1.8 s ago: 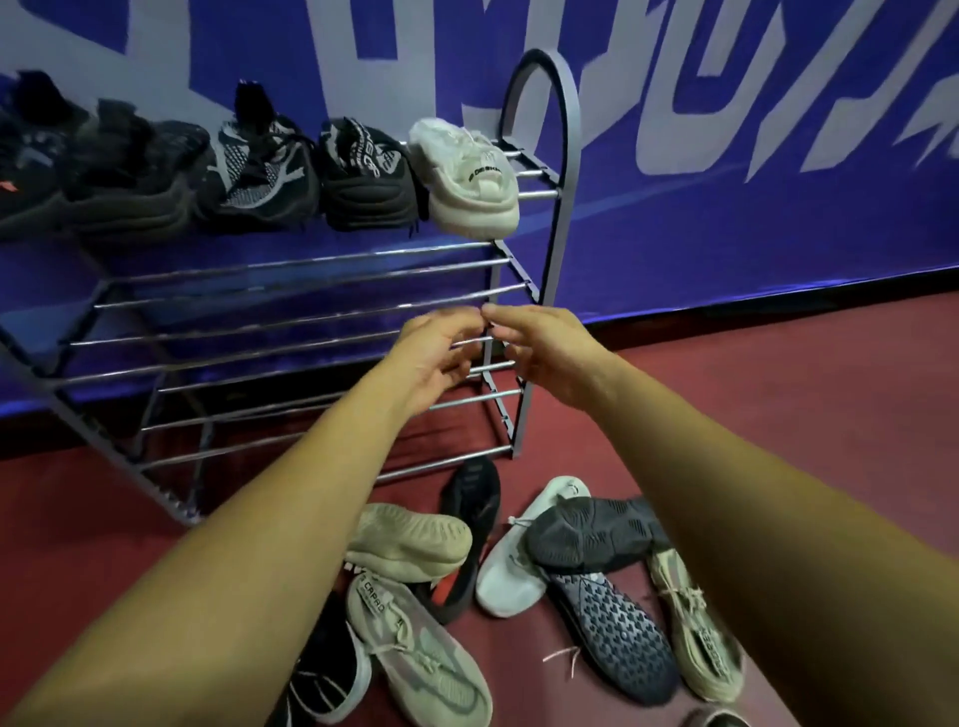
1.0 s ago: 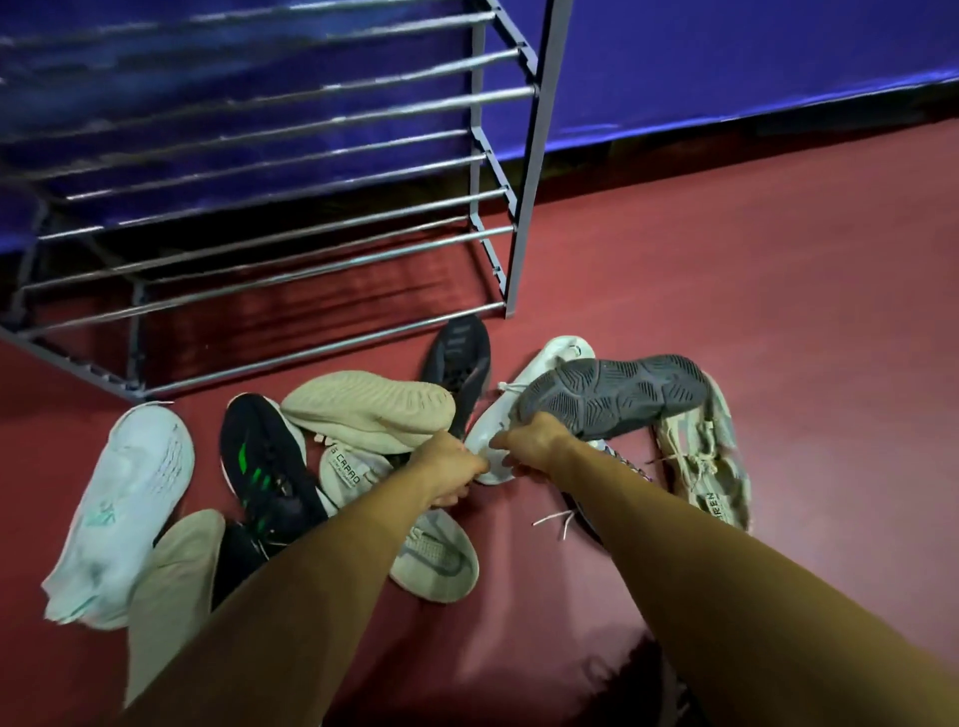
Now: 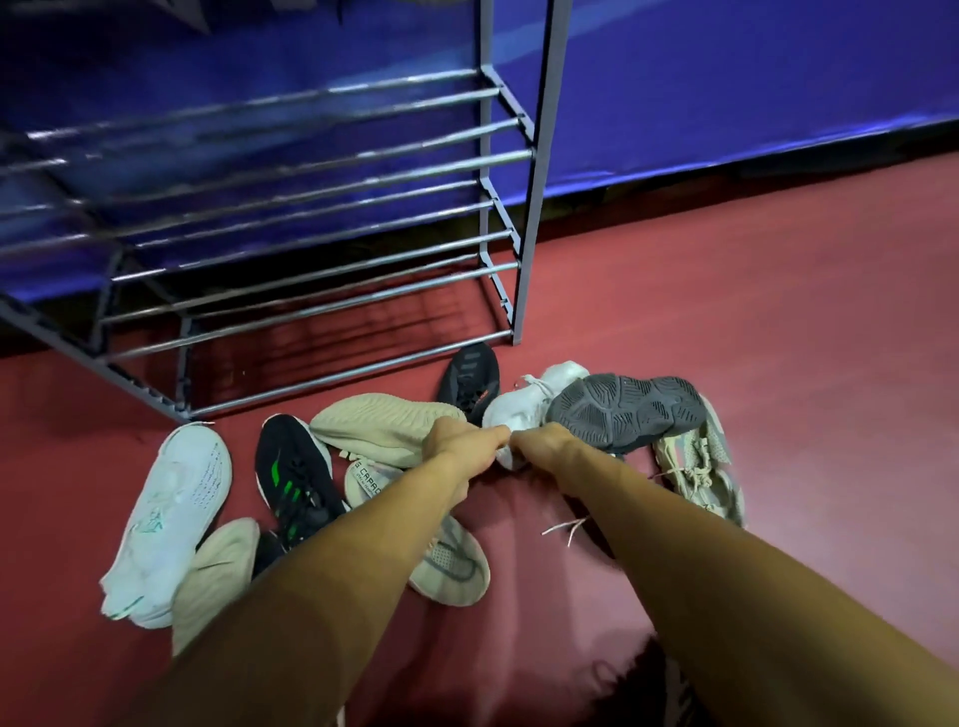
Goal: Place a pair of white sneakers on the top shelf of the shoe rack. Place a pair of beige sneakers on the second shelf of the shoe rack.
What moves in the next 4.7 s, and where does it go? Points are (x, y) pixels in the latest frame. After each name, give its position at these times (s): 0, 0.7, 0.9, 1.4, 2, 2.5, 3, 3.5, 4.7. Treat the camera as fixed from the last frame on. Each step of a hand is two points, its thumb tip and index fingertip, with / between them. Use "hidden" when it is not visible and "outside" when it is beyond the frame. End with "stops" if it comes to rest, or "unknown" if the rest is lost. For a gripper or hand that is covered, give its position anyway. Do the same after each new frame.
white knit sneaker: (527, 405) (460, 267) (436, 260) outside outside outside outside outside outside
left hand: (508, 440)/(499, 450) (387, 191)/(389, 207) (321, 131)/(327, 156) outside outside outside outside outside (349, 363)/(346, 376)
right hand: (516, 461)/(515, 467) (465, 243)/(491, 192) (428, 223)/(468, 239) outside outside outside outside outside (394, 370)/(419, 371)

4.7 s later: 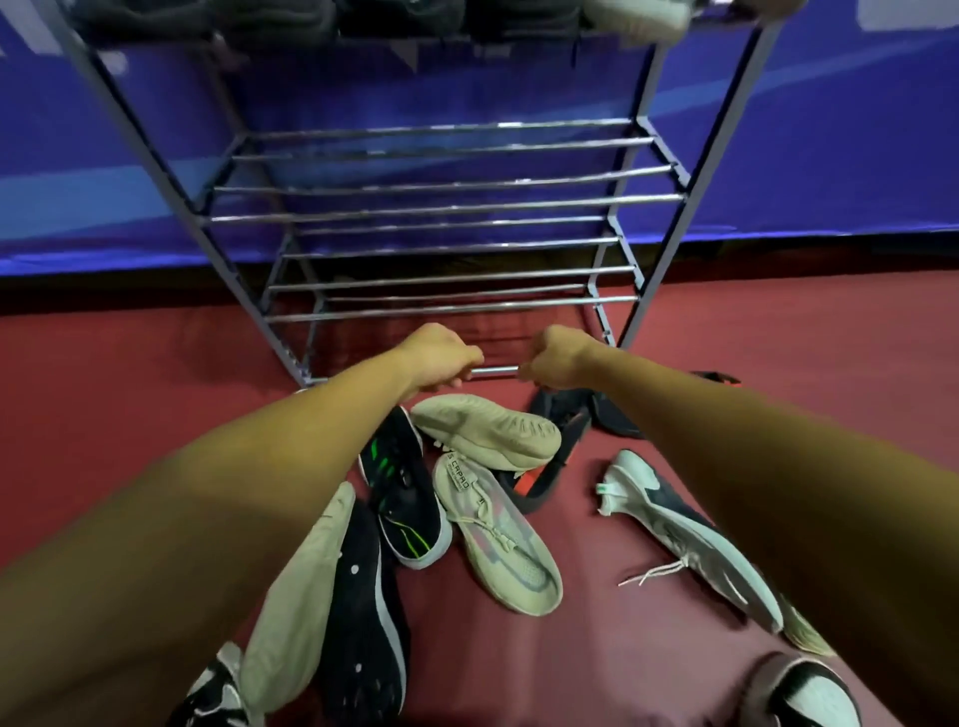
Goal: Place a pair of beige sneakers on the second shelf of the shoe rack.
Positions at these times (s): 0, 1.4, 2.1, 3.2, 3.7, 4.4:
beige sneaker with lime stripe: (487, 430) (432, 347) (313, 243) (258, 175) stops
left hand: (481, 360)/(475, 371) (409, 360)/(412, 352) (291, 253)/(302, 254) (243, 218)/(236, 224) (261, 243)/(279, 262) (330, 539)/(309, 493)
right hand: (515, 374)/(536, 380) (469, 246)/(491, 299) (328, 285)/(324, 284) (279, 209)/(286, 230) (287, 241)/(290, 250) (339, 517)/(355, 516)

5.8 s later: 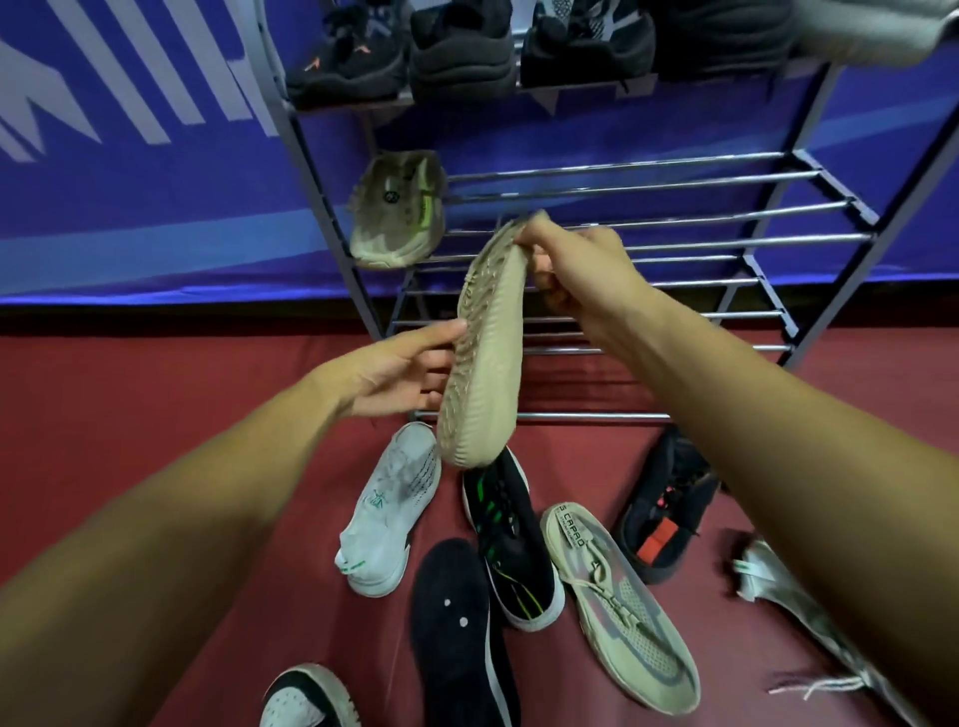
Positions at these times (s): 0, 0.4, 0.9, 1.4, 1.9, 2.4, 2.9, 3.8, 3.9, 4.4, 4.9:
beige sneaker with lime stripe: (484, 348) (492, 286) (489, 258) (485, 215) (475, 213) stops
beige sneaker with pink-grey pattern: (619, 606) (619, 606) (619, 606) (619, 606) (619, 606) (619, 606) (619, 606) (632, 592) (633, 567) (619, 352) (570, 230)
left hand: (474, 336)/(483, 350) (514, 315)/(500, 306) (470, 233)/(483, 254) (464, 248)/(464, 259) (463, 239)/(468, 255) (496, 436)/(489, 440) (587, 590)/(570, 602) (582, 623)/(580, 580) (580, 594)/(579, 549) (571, 400)/(569, 355) (555, 302)/(552, 302)
right hand: (518, 235)/(535, 254) (523, 183)/(520, 204) (523, 255)/(520, 285) (484, 234)/(480, 261) (491, 235)/(498, 264) (543, 400)/(553, 416) (628, 585)/(645, 597) (667, 640)/(677, 623) (671, 622)/(676, 605) (670, 430)/(624, 392) (591, 285)/(586, 270)

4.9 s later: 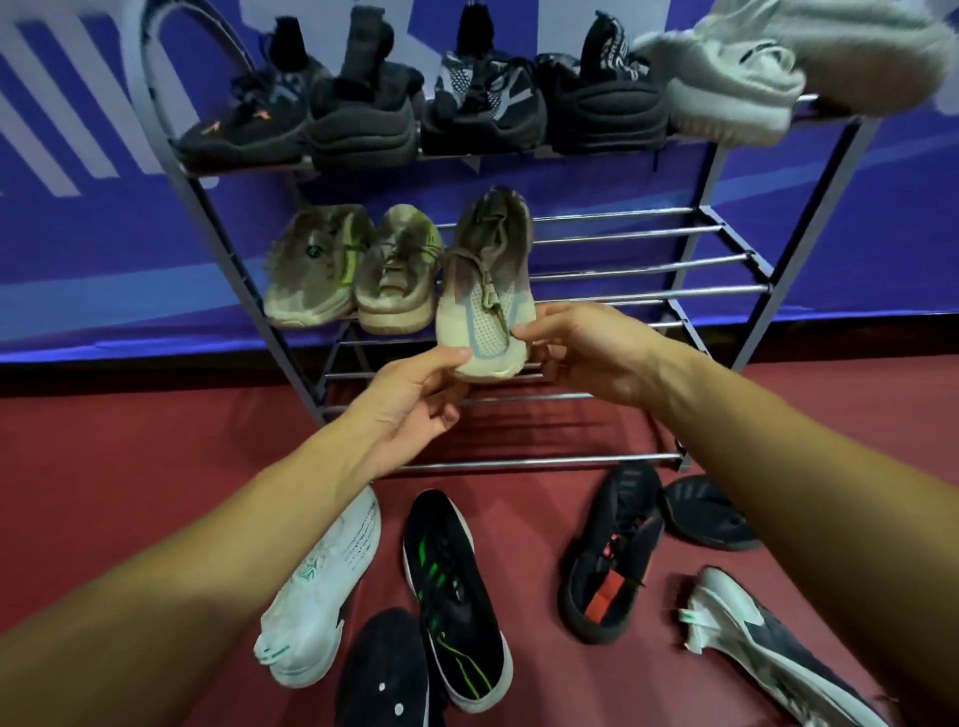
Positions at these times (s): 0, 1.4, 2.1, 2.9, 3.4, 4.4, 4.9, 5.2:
beige sneaker with pink-grey pattern: (485, 288) (481, 266) stops
beige sneaker with pink-grey pattern: (948, 710) (948, 710) (948, 710) outside (930, 593) (602, 324) (579, 286) (576, 278)
left hand: (474, 360)/(472, 360) (547, 459)/(545, 467) (806, 573)/(786, 576) (941, 671)/(902, 639) (794, 567)/(736, 534) (573, 359)/(567, 369) (562, 306)/(562, 315) (572, 297)/(564, 307)
right hand: (509, 342)/(504, 326) (608, 449)/(623, 471) (849, 591)/(862, 616) outside (870, 582)/(883, 581) (642, 324)/(645, 326) (603, 299)/(597, 288) (604, 277)/(598, 286)

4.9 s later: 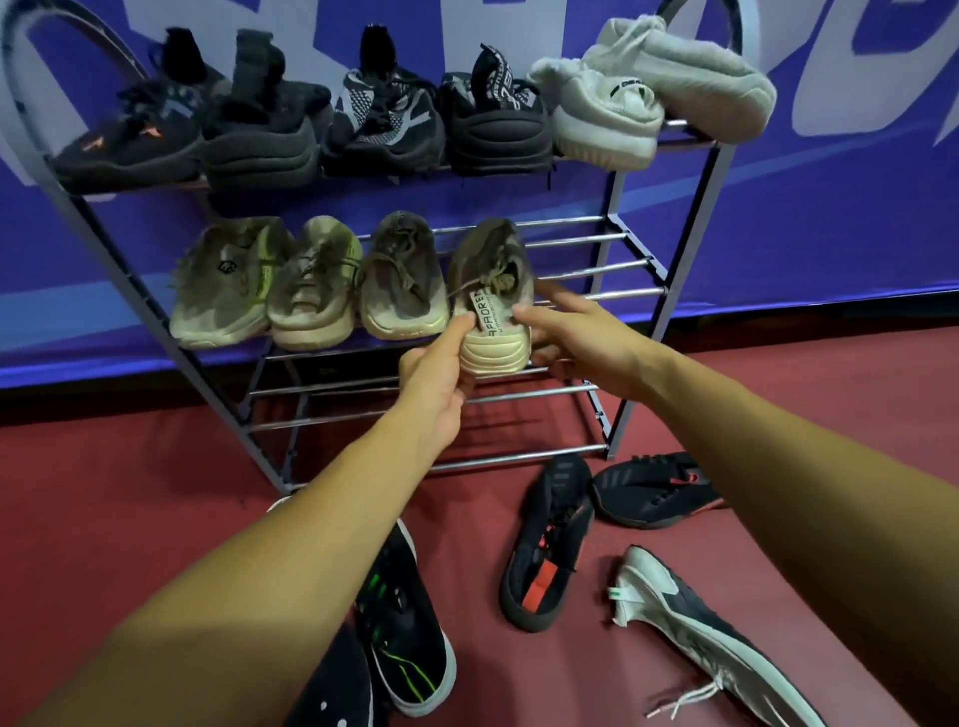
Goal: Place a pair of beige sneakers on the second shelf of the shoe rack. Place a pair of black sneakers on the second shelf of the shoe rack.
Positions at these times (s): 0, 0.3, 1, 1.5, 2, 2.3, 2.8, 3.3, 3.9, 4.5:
beige sneaker with pink-grey pattern: (491, 297) (491, 288) (489, 274) stops
black sneaker with orange tab: (545, 541) (545, 541) (545, 541) (545, 541) (545, 541) (547, 537) (550, 536) (581, 538) (622, 438) (590, 301)
left hand: (477, 316)/(478, 325) (486, 307)/(481, 316) (491, 301)/(487, 314) (486, 310)/(486, 320) (507, 408)/(504, 420) (527, 538)/(507, 547) (523, 580)/(517, 586) (565, 552)/(557, 565) (610, 533)/(607, 539) (594, 361)/(579, 359)
right hand: (514, 308)/(511, 297) (516, 287)/(513, 294) (521, 273)/(522, 288) (521, 275)/(510, 287) (567, 440)/(569, 454) (551, 548)/(563, 563) (566, 554)/(569, 554) (621, 535)/(622, 542) (689, 481)/(694, 466) (621, 358)/(617, 355)

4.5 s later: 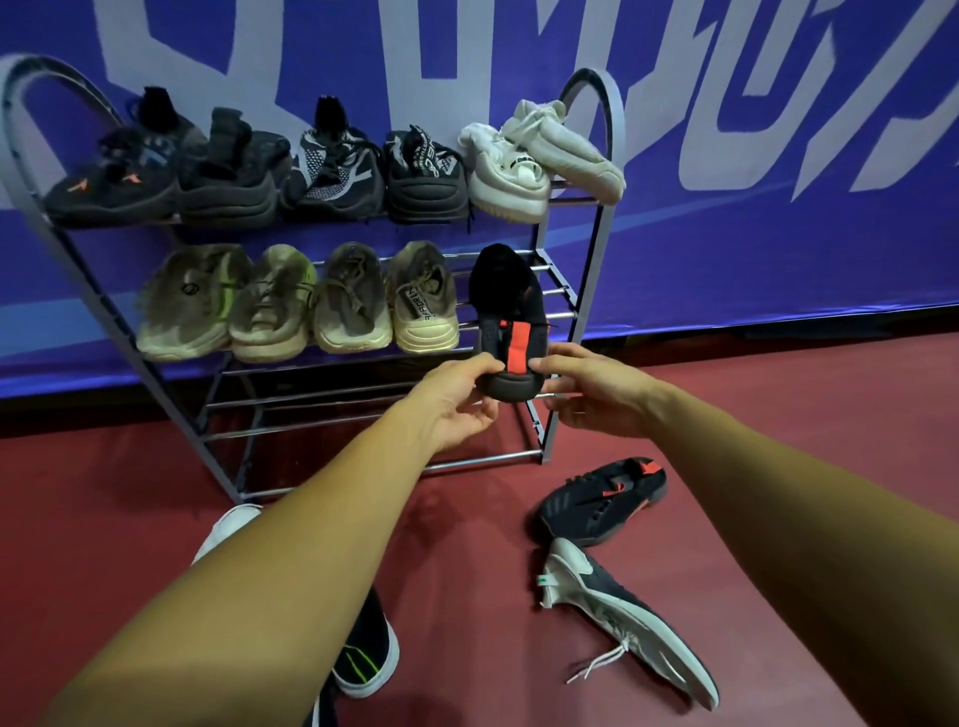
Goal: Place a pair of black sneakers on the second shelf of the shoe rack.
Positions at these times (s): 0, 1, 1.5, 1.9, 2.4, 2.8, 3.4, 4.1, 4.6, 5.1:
black sneaker with orange tab: (508, 322) (489, 296) stops
black sneaker with orange tab: (602, 501) (602, 501) (602, 501) (602, 501) (607, 473) (621, 464) (644, 419) (637, 447) (614, 367) (577, 297)
left hand: (507, 370)/(494, 369) (492, 317)/(485, 331) (513, 397)/(515, 403) (544, 476)/(539, 484) (541, 509)/(540, 508) (553, 500)/(562, 501) (568, 436)/(567, 435) (581, 445)/(588, 452) (594, 402)/(582, 399) (581, 339)/(567, 336)
right hand: (526, 367)/(528, 366) (517, 314)/(512, 339) (554, 387)/(555, 401) (562, 474)/(571, 489) (583, 527)/(586, 531) (596, 513)/(593, 512) (606, 453)/(609, 467) (633, 470)/(617, 473) (620, 416)/(600, 381) (583, 353)/(577, 358)

